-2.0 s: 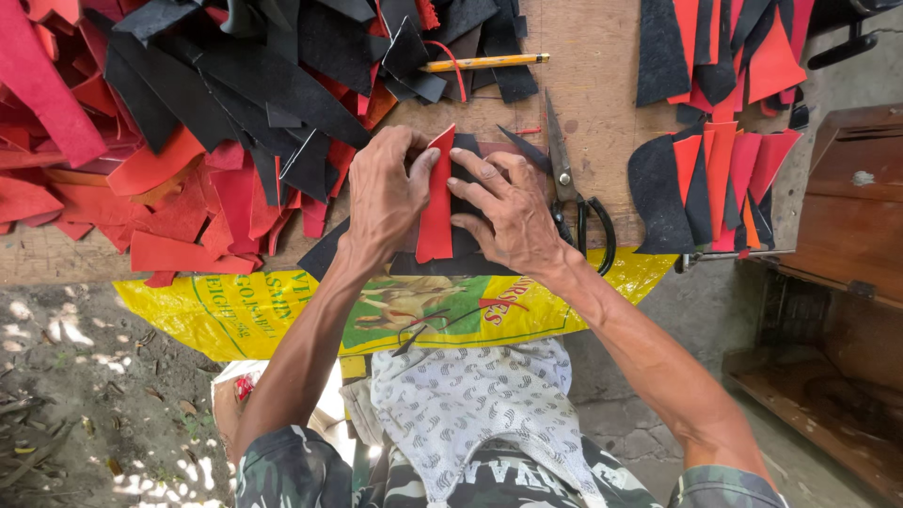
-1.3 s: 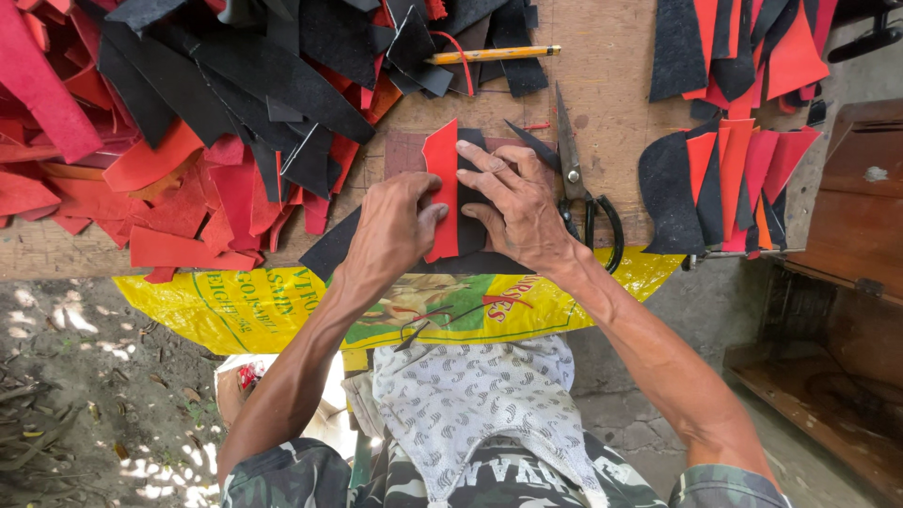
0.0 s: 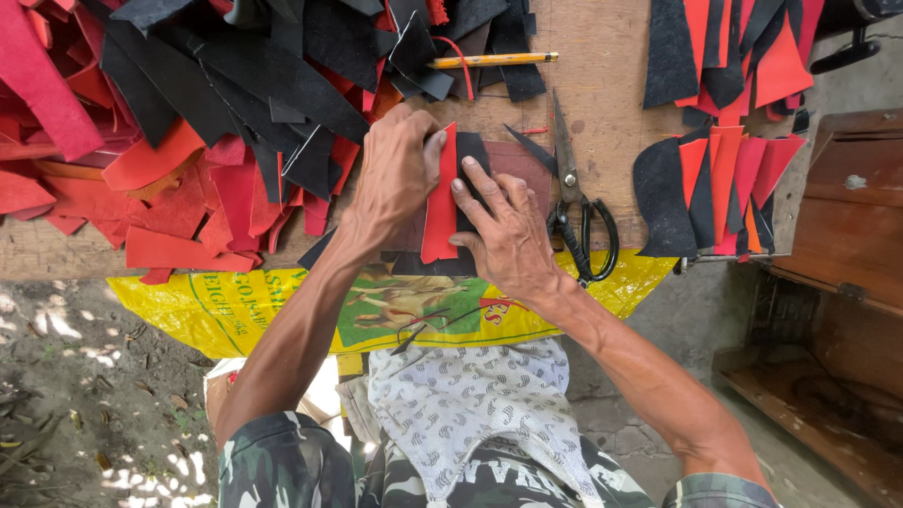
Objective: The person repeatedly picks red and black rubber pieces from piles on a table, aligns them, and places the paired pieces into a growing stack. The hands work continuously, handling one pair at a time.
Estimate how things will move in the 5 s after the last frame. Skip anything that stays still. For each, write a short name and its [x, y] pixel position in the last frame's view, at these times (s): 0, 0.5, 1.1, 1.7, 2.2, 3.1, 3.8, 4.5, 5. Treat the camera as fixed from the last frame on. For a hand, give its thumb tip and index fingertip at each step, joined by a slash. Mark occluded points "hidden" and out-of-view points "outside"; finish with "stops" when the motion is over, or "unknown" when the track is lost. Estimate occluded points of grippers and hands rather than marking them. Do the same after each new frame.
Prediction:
red rubber piece with pointed tip: [442, 198] [442, 203] [441, 196] [443, 175] [477, 195] outside outside stops
black rubber piece with curved edge: [471, 186] [472, 186] [476, 194] [477, 176] [486, 183] outside outside stops
red rubber piece with jagged notched edge: hidden hidden hidden outside outside outside outside outside [346, 40]
left hand: [442, 132]/[434, 134] [446, 133]/[437, 134] [378, 279]/[371, 266] [457, 196]/[428, 170] [469, 197]/[457, 173] [486, 194]/[466, 145] [463, 191]/[459, 169] outside [18, 24]/outside
right hand: [456, 242]/[457, 184] [459, 242]/[457, 182] [467, 254]/[462, 178] [470, 226]/[505, 162] [480, 224]/[508, 178] outside outside [317, 43]/[304, 23] [349, 58]/[344, 27]

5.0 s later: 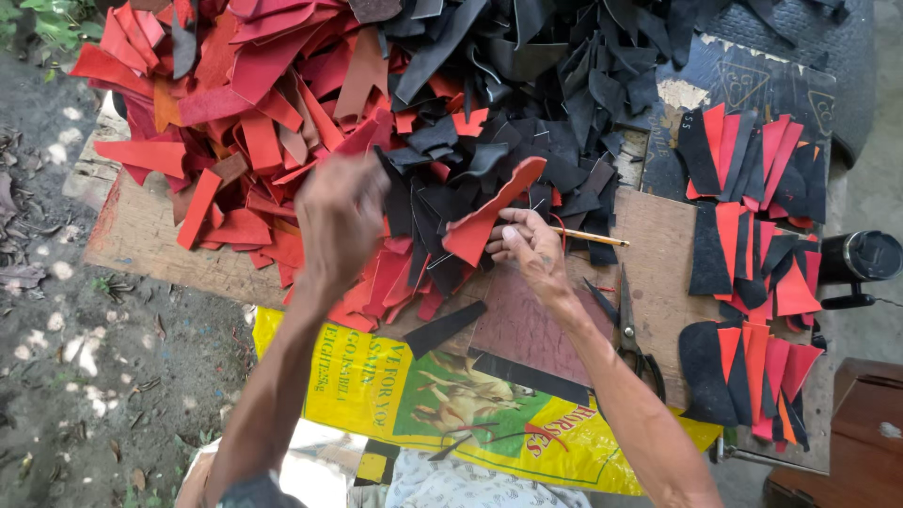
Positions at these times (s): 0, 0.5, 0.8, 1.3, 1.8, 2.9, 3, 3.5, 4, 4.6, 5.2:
red rubber piece with jagged notched edge: [490, 214] [489, 214] [485, 208] [484, 220] [499, 204] [533, 329] stops
brown rubber piece: [363, 75] [368, 63] [405, 125] hidden hidden hidden hidden hidden hidden hidden hidden
left hand: [380, 176]/[377, 156] [356, 56]/[349, 60] [329, 145]/[336, 138] outside [415, 160]/[420, 144] [546, 298]/[544, 280] [539, 284]/[539, 256] [541, 288]/[541, 264] [540, 285]/[540, 265] [544, 286]/[544, 272] [527, 296]/[530, 287]
right hand: [507, 227]/[503, 210] [506, 235]/[509, 220] [505, 235]/[506, 219] [507, 244]/[507, 230] [505, 230]/[527, 225] [548, 382]/[559, 349] [543, 388]/[555, 349] [541, 389]/[555, 351] [548, 376]/[560, 345] [541, 388]/[541, 338] [542, 387]/[548, 326]

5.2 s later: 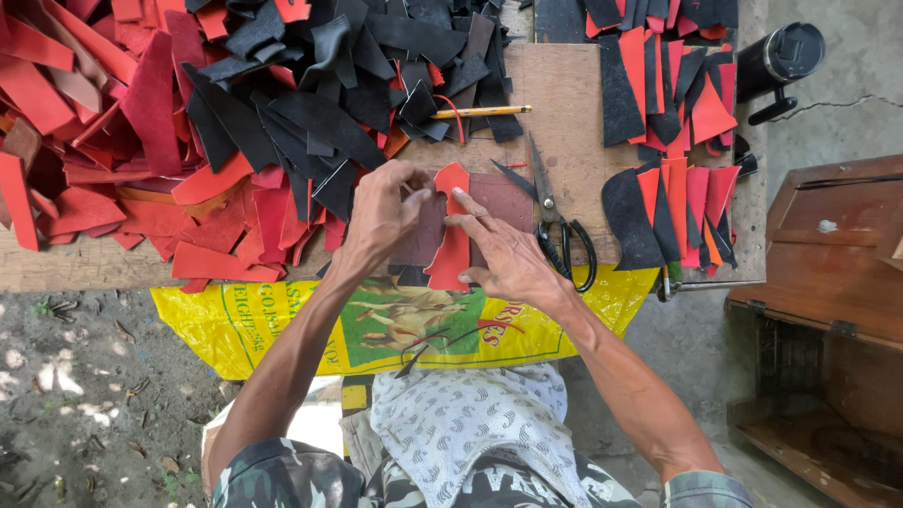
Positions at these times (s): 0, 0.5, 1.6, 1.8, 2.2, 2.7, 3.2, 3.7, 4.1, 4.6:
red rubber piece with jagged notched edge: [454, 230] [455, 229] [459, 234] [456, 238] [456, 238] [454, 247] [456, 247] [460, 243] [459, 250] [456, 226]
long black rubber piece with rounded side: [330, 128] [330, 128] [330, 128] [330, 128] [330, 128] [330, 128] [330, 128] [343, 131] [480, 199] [489, 232]
tapered black rubber strip: [339, 265] [339, 265] [339, 265] [339, 265] [339, 265] [339, 265] [346, 283] [350, 425] stops
left hand: [426, 193]/[426, 182] [439, 177]/[434, 174] [442, 272]/[441, 175] [440, 279]/[447, 178] [441, 277]/[445, 172] [454, 271]/[445, 224] [370, 248]/[361, 236] [333, 139]/[293, 83] [438, 257]/[456, 256] [462, 264]/[436, 234]
right hand: [466, 282]/[454, 218] [465, 281]/[456, 216] [467, 281]/[463, 204] [464, 283]/[470, 186] [465, 287]/[474, 200] [469, 289]/[465, 215] [468, 292]/[468, 217] [471, 286]/[469, 215] [514, 263]/[496, 236] [491, 281]/[505, 237]

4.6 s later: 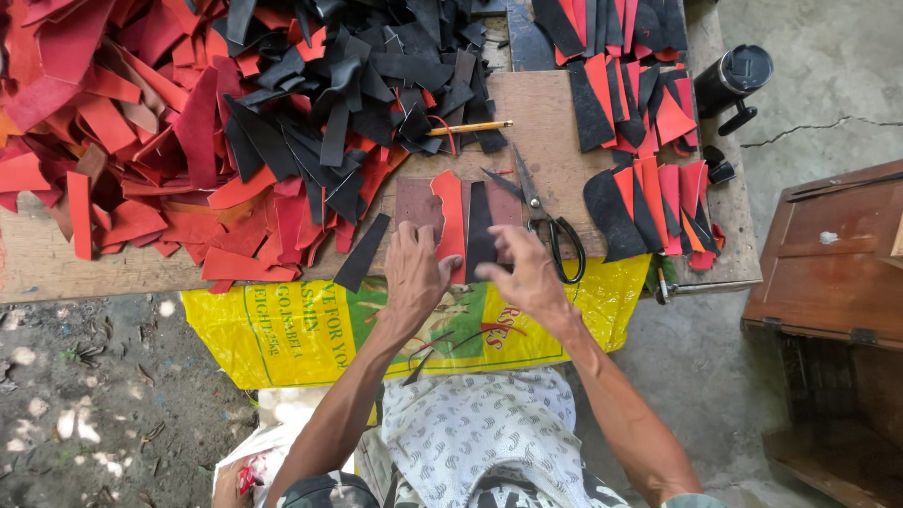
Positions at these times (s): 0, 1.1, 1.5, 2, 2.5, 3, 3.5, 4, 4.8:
red rubber piece with jagged notched edge: [450, 226] [418, 214] [417, 213] [418, 215] [417, 214] [440, 222] [447, 223] stops
left hand: [457, 260]/[432, 233] [408, 232]/[399, 220] [408, 232]/[398, 220] [410, 242]/[410, 220] [411, 246]/[411, 219] [429, 254]/[435, 227] [439, 255]/[443, 229] [439, 258]/[438, 233] [428, 261]/[434, 232]
right hand: [482, 271]/[493, 230] [472, 285]/[472, 242] [473, 285]/[471, 242] [473, 269]/[469, 203] [472, 271]/[470, 181] [467, 267]/[470, 184] [465, 268]/[470, 185] [466, 269]/[472, 189] [468, 268]/[472, 200]

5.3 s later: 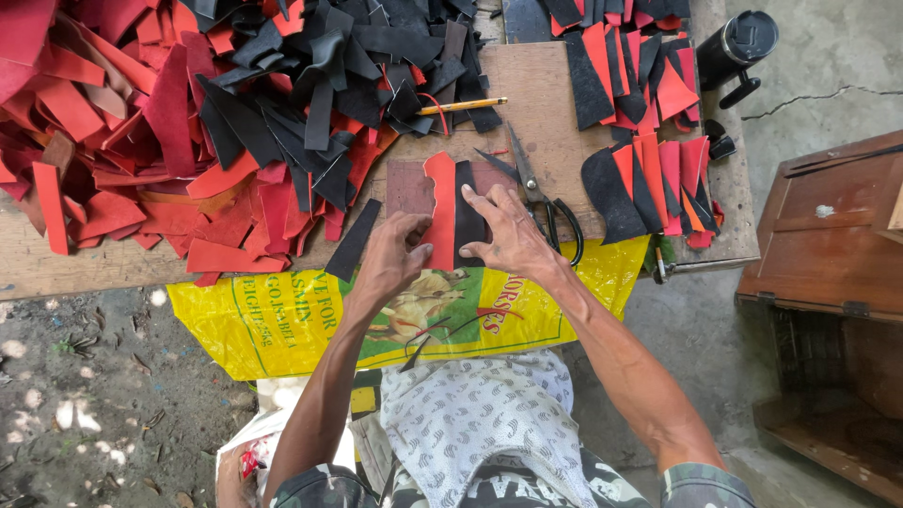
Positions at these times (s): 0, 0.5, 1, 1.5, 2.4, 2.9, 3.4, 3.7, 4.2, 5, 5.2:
red rubber piece with jagged notched edge: [443, 210] [442, 212] [440, 215] [440, 215] [440, 215] [440, 215] [438, 223] [436, 225] [434, 228] stops
left hand: [427, 250]/[428, 223] [427, 250]/[428, 224] [400, 235]/[396, 213] [461, 341]/[462, 322] [409, 339]/[406, 329] [423, 279]/[408, 254] [434, 282]/[418, 259] [432, 285]/[416, 258] [432, 284]/[417, 257] [431, 287]/[420, 262] [431, 289]/[417, 264]
right hand: [465, 257]/[467, 186] [465, 259]/[468, 188] [471, 251]/[470, 190] [475, 364]/[471, 352] [473, 309]/[473, 303] [469, 252]/[479, 224] [471, 239]/[483, 204] [492, 233]/[502, 200] [488, 238]/[498, 208] stops

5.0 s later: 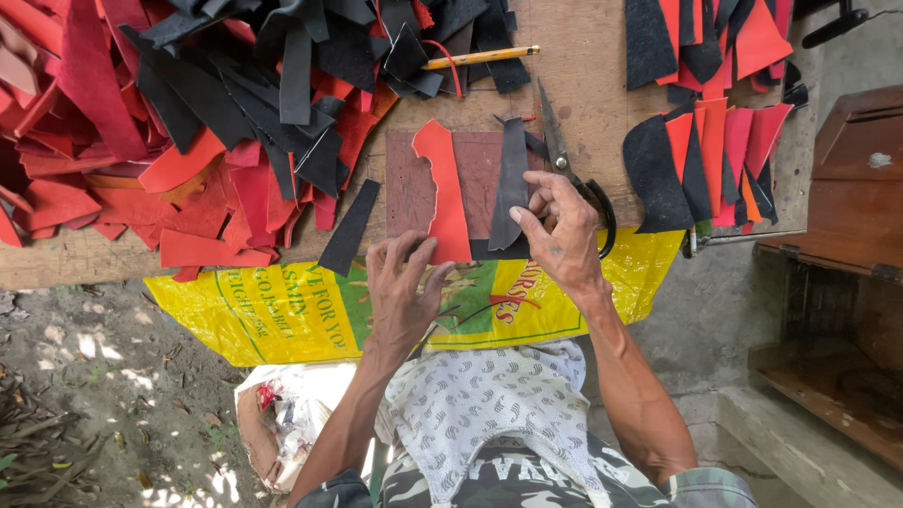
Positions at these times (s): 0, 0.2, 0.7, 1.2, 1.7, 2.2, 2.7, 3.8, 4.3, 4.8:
red rubber piece with jagged notched edge: [446, 193] [445, 194] [452, 194] [459, 236] [462, 230] [462, 231] [460, 231] [454, 250] [422, 209] [452, 209]
long black rubber piece with rounded side: [509, 186] [509, 184] [482, 187] [446, 205] [451, 201] [454, 203] [459, 201] [497, 189] [480, 216] [484, 213]
left hand: [447, 267]/[435, 241] [447, 271]/[431, 245] [451, 255]/[446, 228] [501, 290]/[492, 249] [422, 230]/[405, 191] [420, 215]/[417, 195] [415, 202]/[423, 195] [412, 250]/[403, 239] [412, 163]/[404, 134] [445, 188]/[448, 145]
right hand: [514, 214]/[527, 174] [513, 214]/[528, 171] [501, 204]/[504, 167] [471, 192]/[448, 178] [528, 279]/[537, 226] [505, 274]/[500, 236] [494, 284]/[501, 246] [524, 205]/[525, 183] [490, 277]/[494, 233] [478, 287]/[478, 244]

